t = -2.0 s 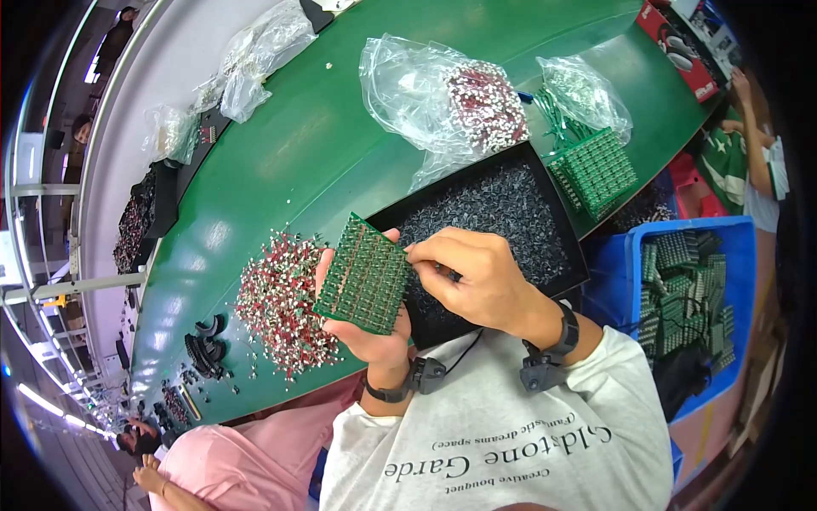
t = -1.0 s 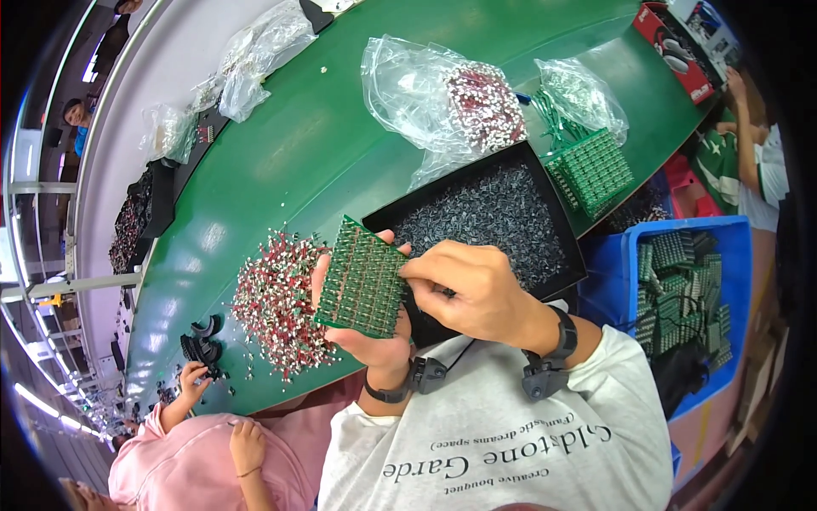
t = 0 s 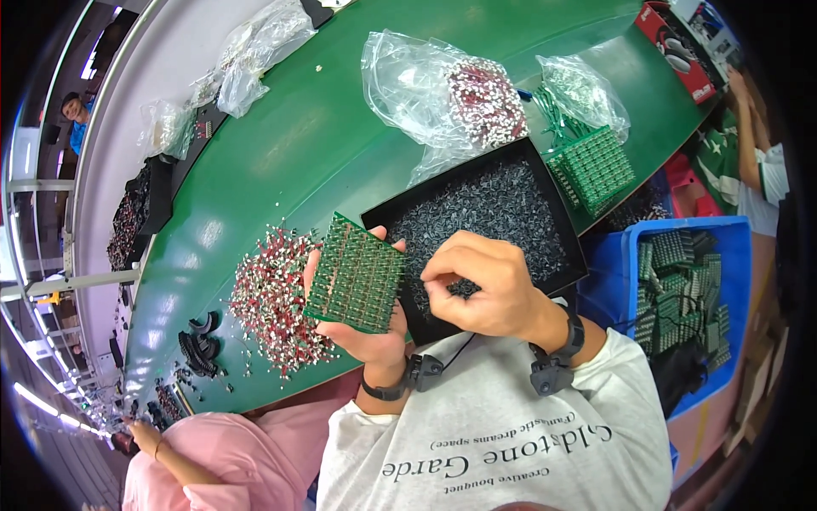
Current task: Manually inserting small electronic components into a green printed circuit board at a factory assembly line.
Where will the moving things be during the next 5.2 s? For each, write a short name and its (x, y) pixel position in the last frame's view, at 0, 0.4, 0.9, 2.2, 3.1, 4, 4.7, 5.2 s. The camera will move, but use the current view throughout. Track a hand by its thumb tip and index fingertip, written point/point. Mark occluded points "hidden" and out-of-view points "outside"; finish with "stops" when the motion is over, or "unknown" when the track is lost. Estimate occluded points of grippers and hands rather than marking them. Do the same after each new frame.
green printed circuit board: (356, 275) (366, 276) (364, 275) (357, 271) (354, 273) (363, 279) (350, 275) (337, 276)
left hand: (311, 339)/(310, 246) (322, 341)/(321, 246) (315, 335)/(312, 244) (319, 335)/(312, 243) (319, 338)/(306, 246) (325, 346)/(312, 252) (319, 338)/(305, 250) (300, 337)/(287, 256)
right hand: (433, 280)/(430, 273) (421, 288)/(415, 286) (419, 282)/(410, 277) (420, 292)/(415, 281) (429, 290)/(423, 284) (419, 305)/(415, 301) (427, 294)/(430, 289) (435, 296)/(433, 293)

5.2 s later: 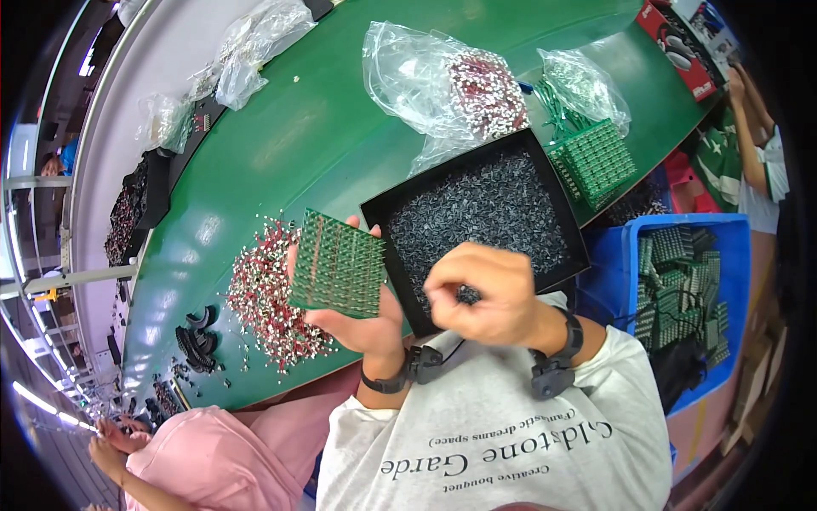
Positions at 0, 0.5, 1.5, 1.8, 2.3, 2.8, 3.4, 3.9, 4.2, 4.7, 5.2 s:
green printed circuit board: (338, 266) (362, 276) (475, 282) (467, 280) (458, 290) (472, 284) (594, 194) (639, 166) (547, 240) (454, 259) (453, 224)
left hand: (301, 327)/(287, 245) (296, 317)/(321, 236) (511, 331)/(457, 231) (506, 329)/(447, 231) (454, 323)/(433, 232) (411, 267)/(458, 221) (386, 298)/(397, 273) (376, 293)/(385, 302) (411, 310)/(405, 237) (391, 292)/(400, 192) (461, 254)/(447, 181)
right hand: (438, 286)/(436, 283) (584, 240)/(571, 271) (605, 299)/(582, 330) (603, 293)/(581, 324) (558, 303)/(560, 283) (493, 328)/(492, 247) (632, 232)/(578, 173) (667, 193)/(635, 153) (609, 237)/(534, 212) (509, 235)/(474, 271) (510, 207)/(503, 186)

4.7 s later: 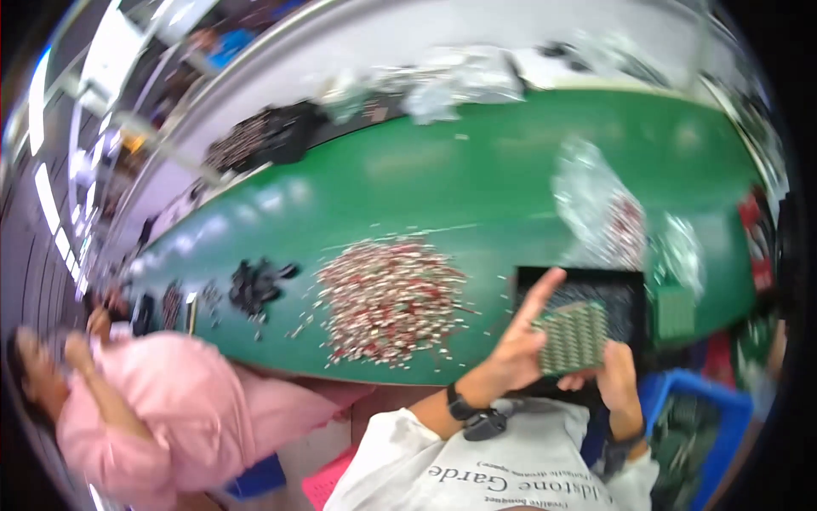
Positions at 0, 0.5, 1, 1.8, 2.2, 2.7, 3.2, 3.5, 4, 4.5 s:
green printed circuit board: (571, 337) (574, 313) (588, 338) (590, 350) (591, 348) (594, 352) (595, 349) stops
left hand: (538, 337)/(557, 273) (581, 335)/(587, 281) (588, 367)/(598, 301) (585, 388)/(601, 302) (587, 380)/(601, 291) (577, 393)/(603, 295) (584, 389)/(602, 291) (588, 383)/(602, 303) stops
right hand: (609, 337)/(567, 355) (612, 320)/(617, 302) (612, 320)/(613, 308) (614, 318)/(615, 305) (611, 326)/(610, 305) (614, 328)/(611, 309) (608, 331)/(609, 309) (609, 330)/(610, 312) (612, 325)/(613, 313) (608, 317)/(607, 313)

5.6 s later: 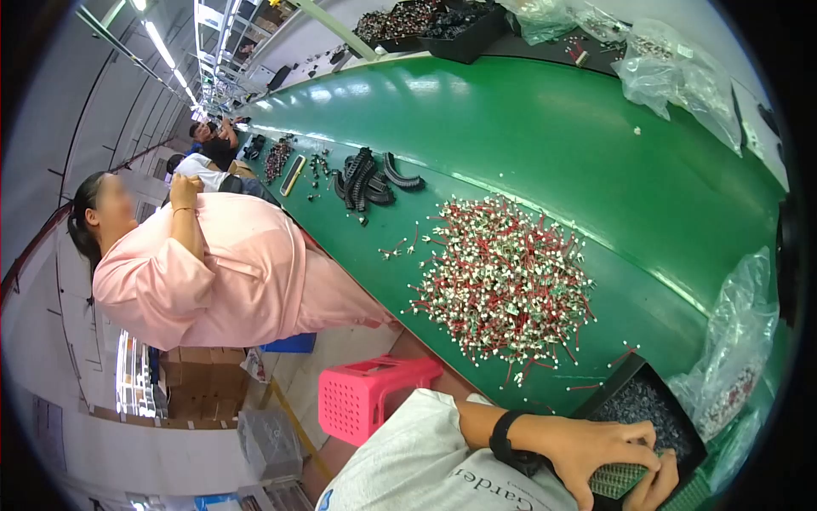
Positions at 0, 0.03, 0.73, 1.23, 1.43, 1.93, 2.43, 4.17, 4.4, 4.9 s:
green printed circuit board: (617, 478) (617, 478) (619, 484) (620, 475) (625, 472) (628, 461) (621, 460) (618, 463) (617, 468) (619, 459)
left hand: outside/(654, 469) outside/(654, 469) outside/(654, 473) (576, 508)/(655, 463) outside/(656, 468) outside/(661, 409) (566, 510)/(653, 406) outside/(657, 408) outside/(657, 419) outside/(652, 395)
right hand: (653, 461)/(653, 452) (654, 461)/(653, 453) (655, 466)/(651, 463) (652, 457)/(649, 454) (645, 466)/(657, 446) (632, 463)/(640, 462) (625, 456)/(634, 460) (639, 473)/(651, 471) (637, 467)/(647, 467) (638, 465)/(650, 464)

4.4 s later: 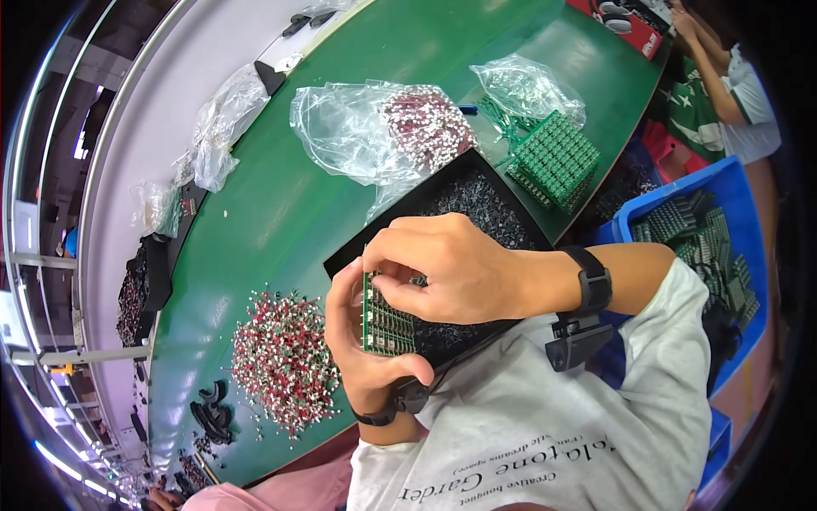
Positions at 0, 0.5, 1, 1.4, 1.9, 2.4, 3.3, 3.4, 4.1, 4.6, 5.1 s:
green printed circuit board: (388, 313) (370, 312) (362, 315) (365, 314) (369, 316) (367, 314) (354, 316) (354, 314) (367, 319) stops
left hand: (428, 390)/(355, 260) (407, 394)/(326, 269) (405, 397)/(318, 273) (405, 399)/(320, 273) (410, 401)/(320, 276) (408, 400)/(317, 277) (400, 399)/(304, 274) (402, 403)/(306, 273) (418, 392)/(315, 279) stops
right hand: (385, 287)/(384, 274) (396, 282)/(385, 268) (392, 289)/(385, 275) (384, 299)/(377, 285) (390, 302)/(391, 289) (385, 304)/(380, 288) (405, 294)/(403, 283) (406, 297)/(403, 284) (366, 311)/(353, 304) (386, 303)/(377, 290) (383, 317)/(375, 305)

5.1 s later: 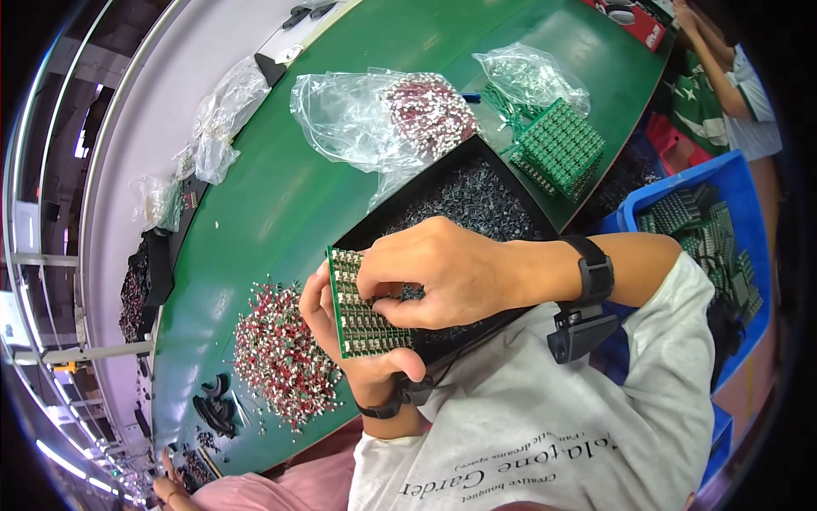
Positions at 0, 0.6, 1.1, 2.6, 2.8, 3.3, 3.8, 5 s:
right hand: (386, 305)/(379, 293) (396, 311)/(383, 296) (408, 298)/(405, 285) (385, 314)/(379, 305) (379, 324)/(368, 312) (386, 313)/(384, 298) (390, 317)/(390, 304) (412, 312)/(404, 297)

